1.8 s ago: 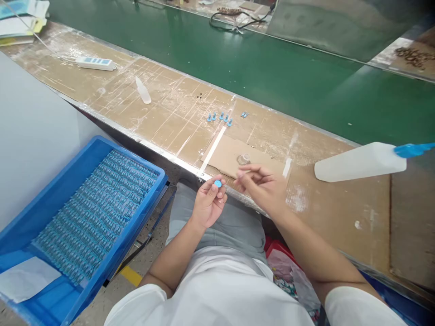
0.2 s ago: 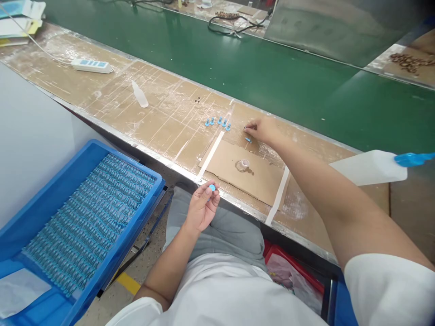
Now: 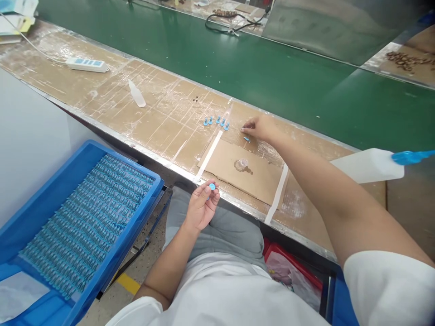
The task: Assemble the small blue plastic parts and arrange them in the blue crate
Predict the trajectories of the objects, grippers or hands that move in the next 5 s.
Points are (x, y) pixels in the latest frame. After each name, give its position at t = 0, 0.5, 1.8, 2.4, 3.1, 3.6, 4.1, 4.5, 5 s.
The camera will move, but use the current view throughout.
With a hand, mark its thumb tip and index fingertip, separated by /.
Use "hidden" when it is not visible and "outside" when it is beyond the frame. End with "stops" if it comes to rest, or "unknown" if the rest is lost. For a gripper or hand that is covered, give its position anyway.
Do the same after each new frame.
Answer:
round blue plastic cap: (212, 187) (213, 187) (222, 192) (224, 186) (239, 195) (234, 196) (233, 195) (232, 196) (230, 197)
small blue plastic stem: hidden (246, 125) (248, 160) (251, 158) (252, 193) (245, 195) (243, 194) (241, 195) (238, 195)
left hand: (211, 187)/(212, 182) (212, 189)/(212, 183) (220, 192)/(221, 186) (222, 187)/(221, 182) (240, 199)/(236, 189) (235, 200)/(231, 190) (235, 198)/(229, 189) (234, 200)/(228, 191) (233, 203)/(228, 192)
right hand: (238, 130)/(243, 130) (243, 129)/(243, 127) (250, 162)/(245, 157) (251, 161)/(250, 157) (252, 201)/(257, 190) (244, 203)/(249, 192) (242, 201)/(246, 192) (240, 202)/(245, 193) (236, 201)/(238, 192)

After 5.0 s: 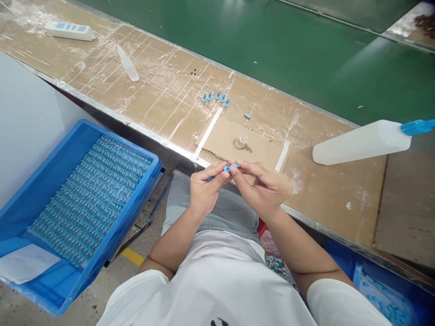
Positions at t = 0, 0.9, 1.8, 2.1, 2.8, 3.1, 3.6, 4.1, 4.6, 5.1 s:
round blue plastic cap: (226, 168) (229, 174) (228, 185) (229, 193) (228, 194) (228, 198) (223, 177) (238, 102) (230, 103) (232, 103)
small blue plastic stem: (235, 166) (237, 170) (236, 175) (235, 182) (237, 185) (236, 188) (231, 168) (240, 98) (233, 100) (234, 100)
round blue plastic cap: hidden hidden (217, 185) (221, 189) hidden hidden hidden (206, 186) (199, 178) (203, 170)
left hand: (229, 173)/(224, 164) (231, 178)/(227, 170) (233, 188)/(224, 178) (234, 198)/(220, 188) (233, 196)/(224, 185) (237, 197)/(219, 190) (223, 186)/(221, 173) (207, 163)/(210, 175) (201, 184)/(199, 171) (205, 168)/(210, 160)
right hand: (232, 172)/(235, 162) (230, 174)/(236, 161) (231, 180)/(235, 170) (232, 190)/(233, 165) (236, 196)/(239, 175) (230, 196)/(234, 177) (228, 171)/(229, 163) (242, 99)/(243, 92) (235, 103)/(235, 95) (244, 111)/(242, 108)

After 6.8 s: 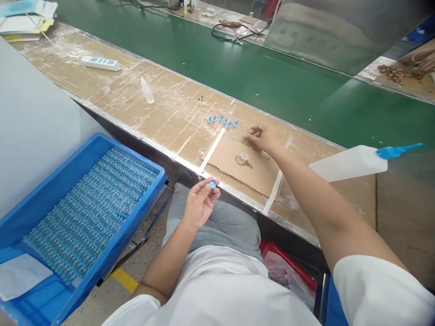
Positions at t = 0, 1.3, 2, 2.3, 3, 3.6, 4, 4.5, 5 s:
small blue plastic stem: (252, 134) (259, 145) (250, 155) (249, 155) (260, 152) (250, 181) (246, 181) (242, 182) (242, 183)
round blue plastic cap: (213, 185) (218, 181) (223, 182) (224, 182) (225, 177) (235, 182) (234, 183) stops
left hand: (212, 185)/(212, 179) (218, 184)/(216, 177) (222, 184)/(221, 179) (223, 184)/(221, 178) (225, 178)/(224, 176) (235, 185)/(235, 177) (233, 184)/(233, 177) (233, 185)/(231, 179) (234, 189)/(230, 182)
right hand: (245, 137)/(250, 132) (260, 145)/(259, 143) (249, 157)/(248, 153) (249, 156)/(249, 154) (259, 155)/(262, 150) (248, 185)/(251, 178) (245, 185)/(249, 178) (241, 188)/(245, 180) (239, 190)/(243, 181)

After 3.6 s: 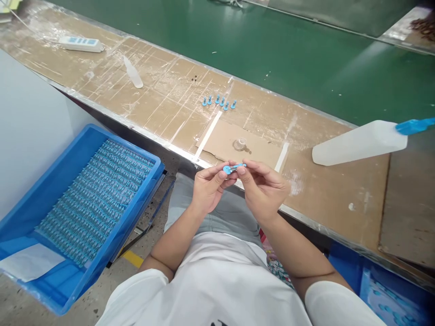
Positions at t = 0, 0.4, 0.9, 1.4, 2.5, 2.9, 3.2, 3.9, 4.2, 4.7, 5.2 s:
small blue plastic stem: (239, 167) (235, 167) (232, 168) (232, 170) (241, 172) (242, 174) (242, 173) (251, 186) (253, 181) (255, 171) (252, 180)
round blue plastic cap: (227, 169) (226, 170) (224, 169) (224, 173) (231, 178) (232, 180) (232, 181) (241, 196) (242, 191) (242, 174) (238, 182)
left hand: (226, 172)/(227, 164) (224, 171)/(225, 164) (224, 172)/(223, 165) (225, 177)/(222, 169) (234, 184)/(228, 174) (236, 186)/(229, 175) (235, 188)/(230, 175) (242, 198)/(235, 191) (243, 193)/(237, 185) (242, 190)/(242, 180) (235, 190)/(240, 186)
right hand: (239, 171)/(243, 164) (236, 172)/(241, 164) (232, 175)/(237, 166) (231, 177)/(234, 168) (231, 179)/(239, 157) (236, 182)/(247, 163) (236, 182)/(247, 165) (239, 193)/(245, 171) (242, 187)/(246, 169) (251, 175)/(263, 167) (243, 180)/(257, 166)

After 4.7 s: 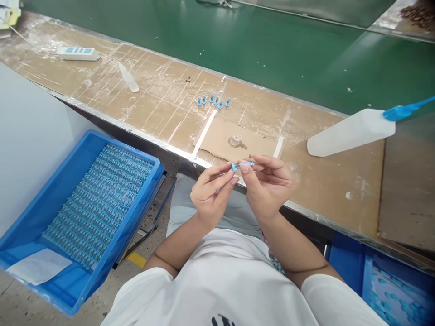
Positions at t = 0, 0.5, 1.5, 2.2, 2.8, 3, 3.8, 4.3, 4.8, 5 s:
small blue plastic stem: (246, 164) (244, 172) (193, 208) (115, 253) hidden hidden hidden hidden hidden hidden
round blue plastic cap: (235, 168) (231, 175) (185, 216) (112, 260) hidden hidden hidden hidden hidden hidden
left hand: (236, 183)/(235, 172) (230, 183)/(232, 178) (191, 220)/(174, 225) (115, 270)/(99, 264) (66, 297)/(68, 290) (77, 286)/(81, 281) (88, 277)/(95, 275) (88, 276)/(94, 275) (86, 273)/(93, 270) (85, 273)/(93, 267)
right hand: (242, 167)/(254, 160) (235, 172)/(248, 159) (188, 206)/(192, 186) (115, 254)/(121, 233) (156, 220)/(157, 211) (165, 206)/(166, 199) (170, 207)/(171, 203) stops

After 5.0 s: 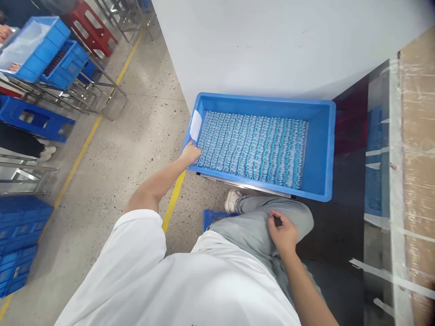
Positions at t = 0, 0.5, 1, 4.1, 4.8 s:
round blue plastic cap: hidden hidden hidden outside (272, 251)
small blue plastic stem: hidden hidden hidden outside (280, 255)
left hand: (196, 152)/(198, 154) (197, 152)/(199, 153) (197, 151)/(199, 152) (242, 213)/(240, 213) (271, 253)/(271, 235)
right hand: (272, 217)/(271, 213) (272, 218)/(271, 213) (272, 218)/(270, 213) outside (283, 261)/(282, 248)

